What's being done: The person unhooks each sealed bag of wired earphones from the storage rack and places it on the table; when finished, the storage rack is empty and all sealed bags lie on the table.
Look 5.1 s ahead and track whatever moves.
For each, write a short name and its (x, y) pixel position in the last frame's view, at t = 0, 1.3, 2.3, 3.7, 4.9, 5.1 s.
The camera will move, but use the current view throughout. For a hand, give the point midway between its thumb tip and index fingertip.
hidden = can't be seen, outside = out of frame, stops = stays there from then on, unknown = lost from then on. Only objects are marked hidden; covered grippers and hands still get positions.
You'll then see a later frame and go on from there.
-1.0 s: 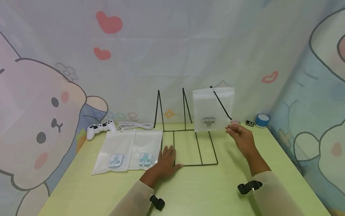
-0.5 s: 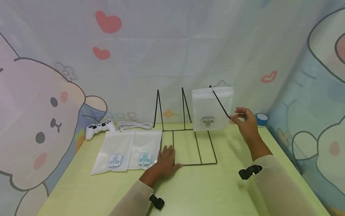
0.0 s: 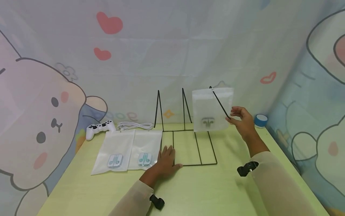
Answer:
sealed bag with black earphones: (213, 110) (214, 111) (213, 112) (220, 128) (229, 144) (231, 146)
right hand: (224, 113) (221, 115) (214, 115) (225, 127) (236, 145) (238, 147)

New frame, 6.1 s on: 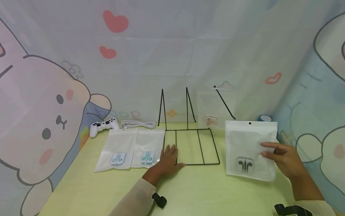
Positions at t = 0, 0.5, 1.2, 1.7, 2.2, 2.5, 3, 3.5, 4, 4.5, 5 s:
sealed bag with black earphones: (251, 151) (257, 145) (253, 146) (248, 147) (242, 147) (240, 148) (237, 149) stops
right hand: (255, 147) (259, 141) (253, 138) (251, 139) (245, 139) (242, 139) (241, 139) (239, 133) (232, 128) (227, 118) (221, 114)

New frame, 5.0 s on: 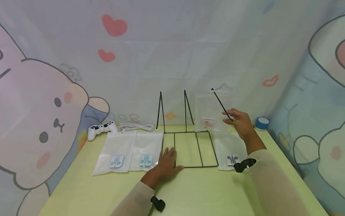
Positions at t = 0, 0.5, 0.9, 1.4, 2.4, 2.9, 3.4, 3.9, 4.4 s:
sealed bag with pink earphones: (213, 113) (213, 113) (213, 115) (217, 124) (229, 142) (232, 147) (244, 151) (263, 144) (275, 143)
right hand: (219, 116) (217, 116) (219, 119) (222, 127) (233, 145) (238, 150) (252, 153) (267, 144) (275, 139)

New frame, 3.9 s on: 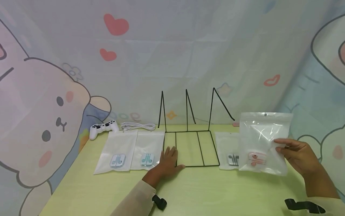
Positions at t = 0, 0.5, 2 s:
sealed bag with pink earphones: (264, 143) (276, 143) (270, 152)
right hand: (268, 143) (277, 139) (273, 146)

